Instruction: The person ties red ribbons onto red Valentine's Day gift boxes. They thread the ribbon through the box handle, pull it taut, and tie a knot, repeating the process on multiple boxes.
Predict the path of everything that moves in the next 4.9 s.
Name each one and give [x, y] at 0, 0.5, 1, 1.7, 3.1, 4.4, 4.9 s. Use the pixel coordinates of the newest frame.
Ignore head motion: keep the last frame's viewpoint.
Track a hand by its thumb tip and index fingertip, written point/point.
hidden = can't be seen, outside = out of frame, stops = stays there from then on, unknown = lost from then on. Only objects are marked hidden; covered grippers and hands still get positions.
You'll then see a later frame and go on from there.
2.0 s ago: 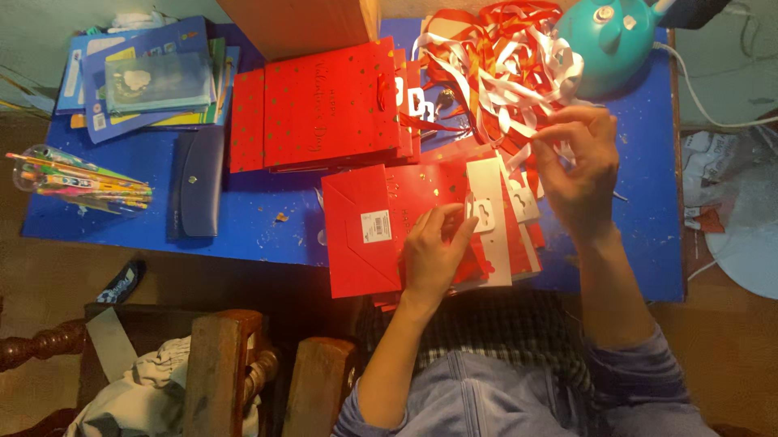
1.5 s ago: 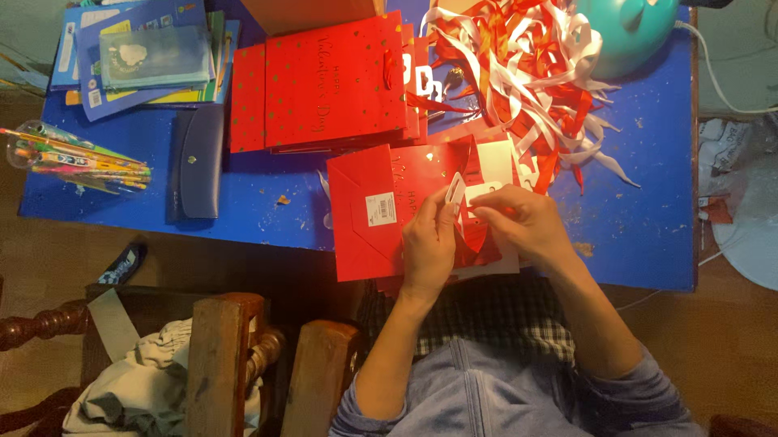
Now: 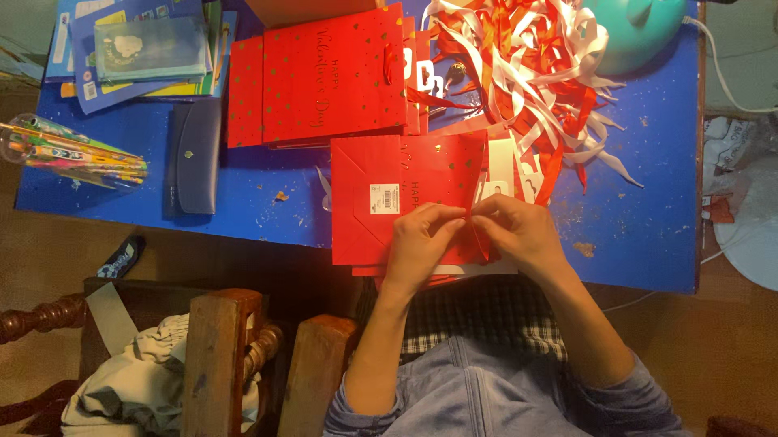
red ribbon: [547, 188] [468, 212] [456, 209] [442, 202] [440, 248] [445, 247] [448, 242]
left hand: [460, 220]/[462, 210] [436, 202]/[432, 186] [451, 205]/[449, 202] [419, 195]/[422, 202] [401, 200]/[399, 186] [447, 155]/[446, 150] [462, 158]/[460, 152]
right hand: [478, 221]/[474, 218] [481, 221]/[481, 215] [479, 223]/[478, 212] [477, 220]/[477, 212] [484, 209]/[489, 194] [487, 214]/[490, 189] [486, 221]/[480, 195]

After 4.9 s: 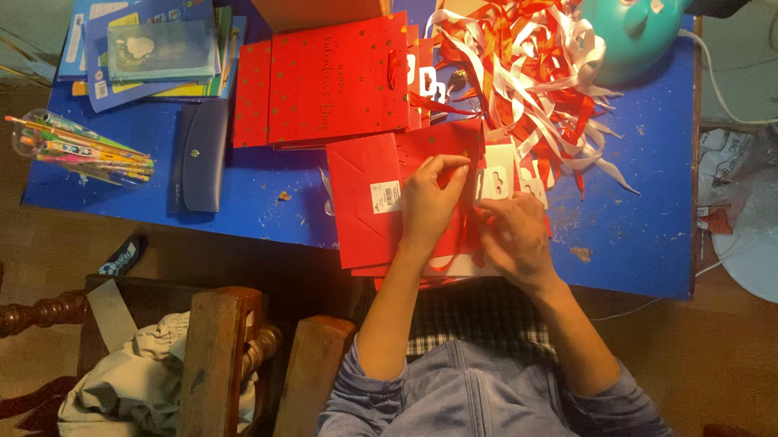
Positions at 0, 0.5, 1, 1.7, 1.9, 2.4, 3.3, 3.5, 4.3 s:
red ribbon: [447, 249] [462, 218] [463, 217] [460, 222] [460, 221] [459, 216] [454, 195] [455, 194] [451, 183]
left hand: [463, 167]/[461, 161] [461, 182]/[459, 168] [458, 178]/[457, 166] [456, 179]/[455, 169] [454, 178]/[454, 170] [456, 176]/[455, 170] [438, 187]/[430, 150] [454, 193]/[437, 149] [445, 187]/[433, 161]
right hand: [485, 229]/[481, 204] [476, 183]/[472, 154] [484, 166]/[496, 139] [498, 158]/[500, 148] [476, 180]/[479, 154] [477, 181]/[482, 143] [474, 180]/[479, 160] [472, 181]/[480, 166] [491, 167]/[491, 155]

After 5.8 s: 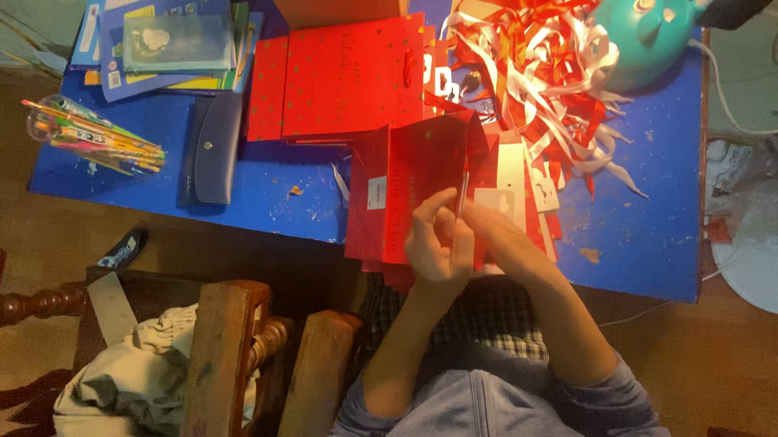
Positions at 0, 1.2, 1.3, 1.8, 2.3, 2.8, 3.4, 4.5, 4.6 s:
red Valentine's gift bag with gold hearts: [413, 194] [449, 184] [467, 162] [415, 217] stops
red ribbon: hidden hidden hidden hidden hidden [558, 160] [563, 222] [561, 219] [558, 218]
left hand: [456, 222]/[444, 196] [449, 230]/[442, 220] [446, 237]/[443, 233] [501, 241]/[471, 197] [481, 227]/[472, 207] [460, 215]/[456, 197] [463, 213]/[458, 203] [450, 219]/[451, 220] [441, 212]/[440, 213]
right hand: [471, 207]/[449, 212] [505, 218]/[553, 152] [512, 207]/[532, 161] [496, 229]/[489, 192] [561, 203]/[550, 191] [573, 177]/[571, 169] [479, 230]/[474, 221] [478, 236]/[477, 226] [479, 235]/[478, 226]

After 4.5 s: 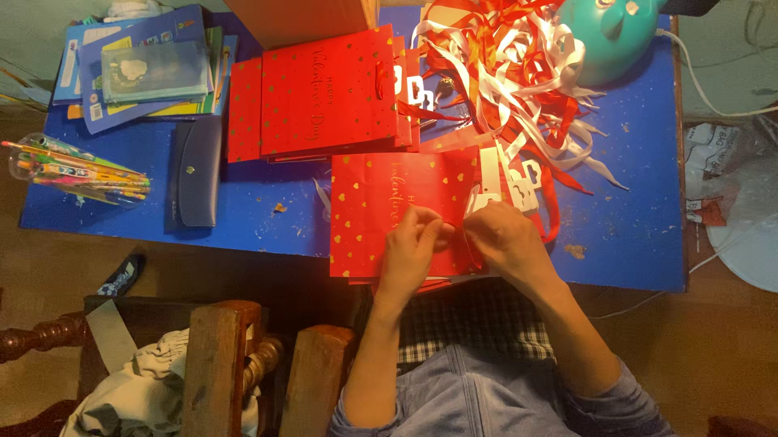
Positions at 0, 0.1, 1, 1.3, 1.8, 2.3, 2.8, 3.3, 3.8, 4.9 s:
red ribbon: [551, 212] [547, 212] [538, 223] [456, 231] [454, 235] [448, 235] [422, 230] [414, 241] [416, 275] [447, 231]
left hand: [441, 220]/[442, 221] [431, 214]/[431, 215] [455, 234]/[451, 219] [431, 216]/[432, 220] [444, 226]/[439, 227] [458, 244]/[446, 223] [411, 218]/[413, 221] [447, 231]/[446, 228] [447, 262]/[439, 247] [447, 190]/[445, 177]
right hand: [470, 235]/[468, 225] [471, 233]/[469, 225] [469, 236]/[470, 230] [469, 239]/[467, 232] [465, 238]/[469, 231] [469, 240]/[467, 231] [464, 237]/[470, 225] [471, 238]/[470, 220] [475, 233]/[476, 216] [473, 232]/[485, 196]

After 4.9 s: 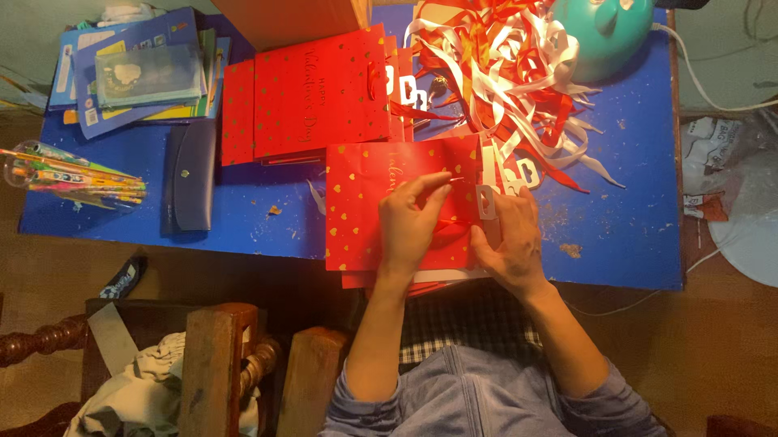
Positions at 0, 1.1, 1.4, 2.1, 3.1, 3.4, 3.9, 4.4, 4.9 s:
red ribbon: [447, 228] [454, 225] [454, 222] [438, 210] [426, 202] [430, 201] [437, 203] [443, 203] [454, 204]
left hand: [447, 187]/[445, 173] [455, 191]/[457, 180] [453, 183]/[456, 173] [425, 176]/[427, 159] [397, 204]/[406, 176] [410, 195]/[408, 175] [423, 195]/[422, 177] [427, 192]/[425, 176] [438, 195]/[436, 181]
right hand: [474, 229]/[486, 192] [472, 232]/[479, 192] [486, 197]/[476, 168] [483, 179]/[487, 168] [510, 169]/[508, 170] [505, 171]/[504, 159] [485, 190]/[490, 178] [484, 190]/[486, 175] [485, 194]/[491, 178]

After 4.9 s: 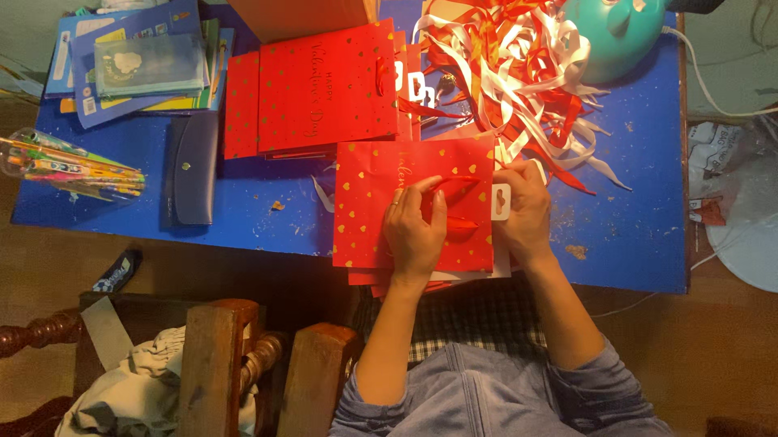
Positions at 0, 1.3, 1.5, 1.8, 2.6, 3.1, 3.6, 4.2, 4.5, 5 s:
red Valentine's gift bag with gold hearts: [413, 205] [416, 205] [416, 205] [420, 205] [418, 194] [424, 192] [426, 193] [367, 76] [357, 80] [357, 80]
red ribbon: [453, 203] [462, 202] [462, 201] [474, 201] hidden hidden [480, 193] [439, 68] [419, 67] [419, 67]
left hand: [439, 193]/[437, 180] [458, 204]/[446, 190] [468, 208]/[451, 191] [486, 217]/[454, 182] [473, 217]/[469, 175] [455, 216]/[447, 174] [471, 212]/[464, 178] [428, 202]/[428, 185] [468, 201]/[465, 186] [515, 229]/[487, 178]
right hand: [485, 193]/[492, 178] [496, 185]/[502, 170] [497, 185]/[501, 176] [538, 166]/[533, 171] [513, 193]/[492, 170] [505, 213]/[501, 168] [486, 240]/[506, 174] [452, 121]/[475, 76] [513, 163]/[512, 139] [566, 162]/[568, 150]

